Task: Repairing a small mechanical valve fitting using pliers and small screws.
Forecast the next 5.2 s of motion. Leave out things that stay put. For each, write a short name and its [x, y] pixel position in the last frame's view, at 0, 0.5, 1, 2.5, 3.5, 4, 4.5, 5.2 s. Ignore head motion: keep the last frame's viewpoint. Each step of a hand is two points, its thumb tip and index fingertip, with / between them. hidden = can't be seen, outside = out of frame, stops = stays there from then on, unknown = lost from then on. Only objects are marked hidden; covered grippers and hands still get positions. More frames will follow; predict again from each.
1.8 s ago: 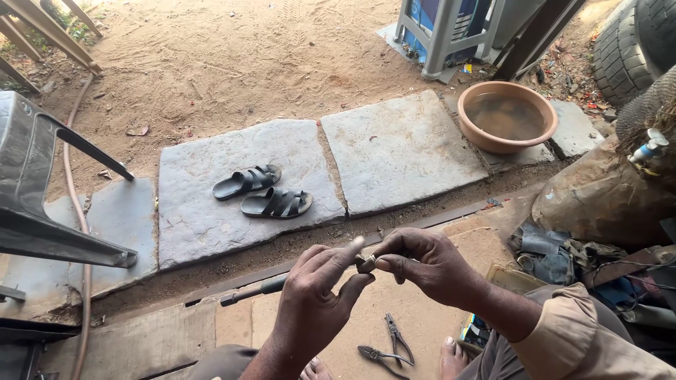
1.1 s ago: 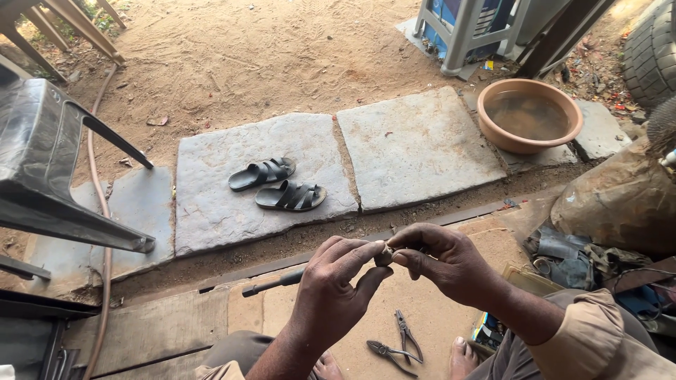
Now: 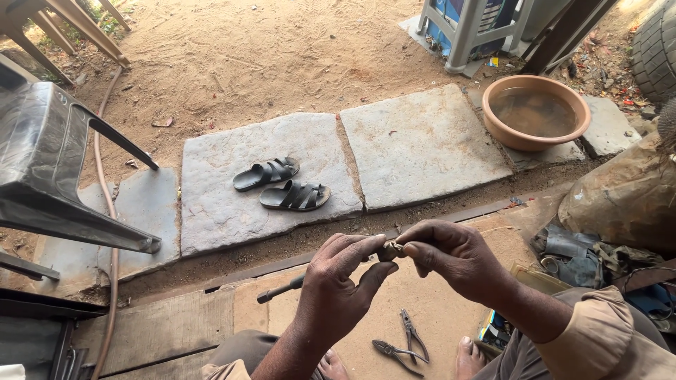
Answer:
brass air chuck with long dark stem: [386, 252] [387, 253] [378, 246] [360, 262] [516, 222] [464, 222] [458, 215] [405, 211]
small threaded brass ring cap: [397, 248] [400, 247] [419, 223] [399, 253] hidden hidden [485, 220] [432, 210]
left hand: [395, 271]/[388, 240] [397, 270]/[389, 239] [382, 258]/[381, 239] [392, 263]/[390, 253] [530, 232]/[517, 227] [478, 237]/[473, 235] [485, 225]/[475, 231] [434, 212]/[428, 213]
right hand: [415, 250]/[401, 244] [412, 259]/[403, 245] [436, 221]/[425, 221] [410, 255]/[403, 252] outside outside outside [498, 348]/[482, 335]

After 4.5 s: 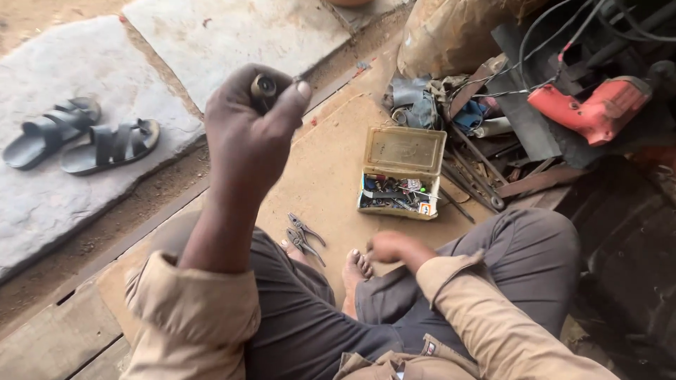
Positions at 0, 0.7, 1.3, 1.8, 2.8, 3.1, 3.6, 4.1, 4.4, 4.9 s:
brass air chuck with long dark stem: [263, 88] [196, 110] [211, 108] [216, 106] [232, 107] [233, 108] [236, 105] [236, 103] stops
small threaded brass ring cap: [298, 80] [235, 94] [250, 95] [254, 94] [268, 95] [270, 97] [272, 94] [273, 91] stops
left hand: [300, 87]/[293, 99] [236, 96]/[231, 101] [252, 96]/[244, 98] [257, 95]/[248, 97] [271, 99]/[263, 99] [272, 101]/[264, 100] [273, 98]/[267, 99] [274, 94]/[267, 97] stops
right hand: [370, 259]/[370, 253] [387, 193]/[374, 188] [381, 188]/[370, 183] [396, 191]/[378, 186] [391, 193]/[374, 190] [390, 183]/[380, 185] [386, 202]/[370, 197] [391, 184]/[384, 186] [392, 186]/[388, 176] [391, 192]/[381, 178]

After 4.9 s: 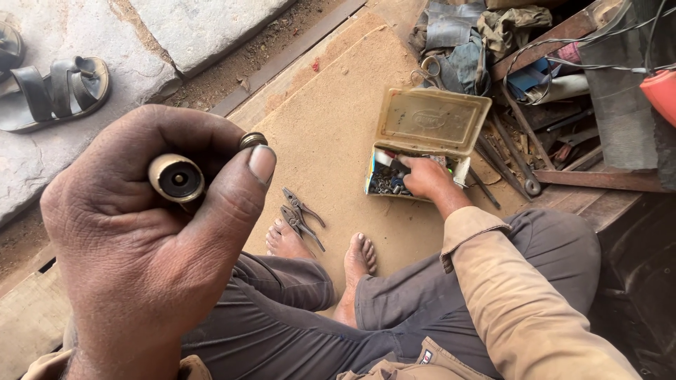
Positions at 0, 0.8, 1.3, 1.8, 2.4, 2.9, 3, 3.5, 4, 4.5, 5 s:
brass air chuck with long dark stem: [176, 179] [170, 183] [176, 181] [186, 182] [192, 177] [213, 180] [220, 166] [231, 163] [230, 185] [264, 232] [228, 194]
small threaded brass ring cap: [252, 140] [249, 143] [255, 142] [263, 143] [267, 141] [276, 146] [279, 137] [278, 141] [289, 183] [348, 239] [282, 181]
tiny valve pin with washer: hidden hidden hidden hidden hidden hidden hidden hidden [433, 189] [408, 251] [305, 179]
left hand: [256, 150]/[242, 152] [253, 150]/[240, 152] [255, 151]/[241, 153] [265, 150]/[251, 152] [268, 147]/[254, 149] [276, 153]/[267, 154] [279, 144]/[272, 145] [276, 149]/[264, 149] [291, 196]/[289, 187] [345, 258]/[333, 237] [280, 191]/[282, 181]
right hand: [412, 178]/[401, 157] [420, 175]/[403, 156] [414, 189]/[395, 182] [408, 176]/[394, 155] [406, 176]/[393, 163] [385, 169]/[384, 166] [385, 177]/[383, 169] [390, 173]/[393, 166] [450, 195]/[429, 180] [449, 258]/[428, 238] [309, 178]/[291, 168]

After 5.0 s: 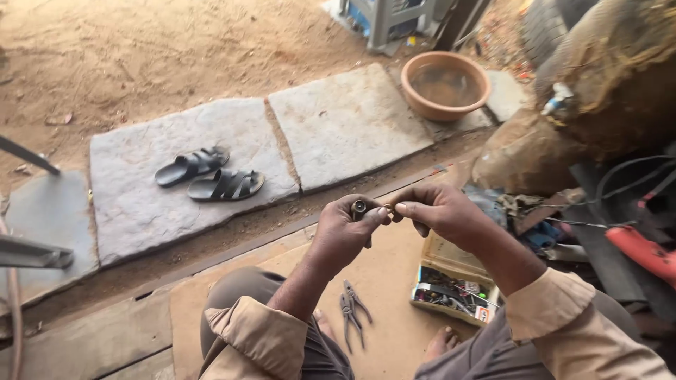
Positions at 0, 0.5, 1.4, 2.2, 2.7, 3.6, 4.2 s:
brass air chuck with long dark stem: [359, 209] [338, 217] [362, 212] [357, 192] [372, 193] [385, 202] [385, 199]
small threaded brass ring cap: [387, 209] [368, 214] hidden [416, 177] [412, 188] [394, 206] [394, 206]
tiny valve pin with washer: [396, 213] [383, 218] [455, 237] hidden hidden hidden hidden
left hand: [386, 211]/[384, 212] [365, 212]/[364, 220] [365, 228]/[370, 210] [369, 197]/[376, 196] [374, 197]/[385, 192] [382, 201]/[397, 200] [385, 199]/[395, 195]
right hand: [400, 210]/[389, 208] [392, 215]/[380, 211] [455, 239]/[459, 236] [427, 180]/[421, 175] [419, 200]/[411, 183] [401, 217]/[393, 199] [403, 212]/[396, 201]

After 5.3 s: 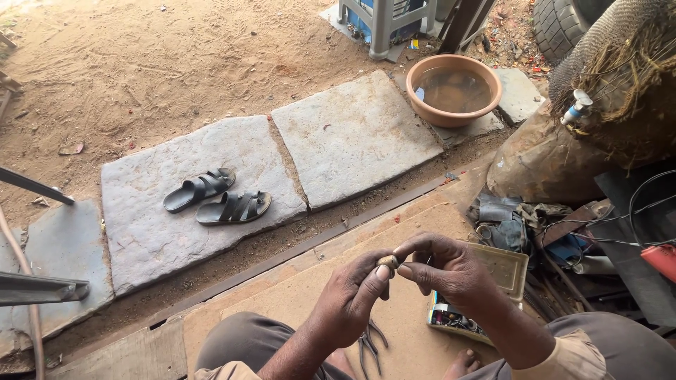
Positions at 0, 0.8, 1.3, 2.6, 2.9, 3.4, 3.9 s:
right hand: [407, 270]/[399, 258] [409, 269]/[402, 256] [409, 267]/[401, 255] [411, 266]/[404, 257] [408, 269]/[403, 260] [409, 265]/[408, 249] [410, 265]/[409, 243]

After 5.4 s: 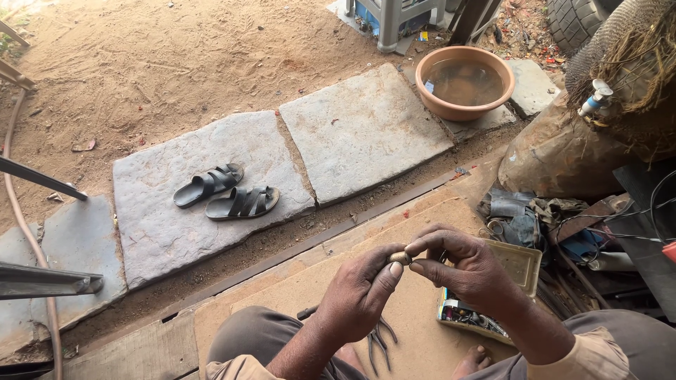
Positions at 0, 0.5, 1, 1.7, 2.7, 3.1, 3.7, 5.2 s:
small threaded brass ring cap: [408, 259] [408, 260] [408, 259] [407, 259] [412, 257] [415, 256] [427, 256] hidden
right hand: [416, 269]/[410, 254] [417, 269]/[409, 255] [417, 268]/[411, 255] [413, 266]/[411, 260] [418, 271]/[417, 256] [423, 263]/[418, 250] [436, 261]/[433, 250] [466, 331]/[452, 321]

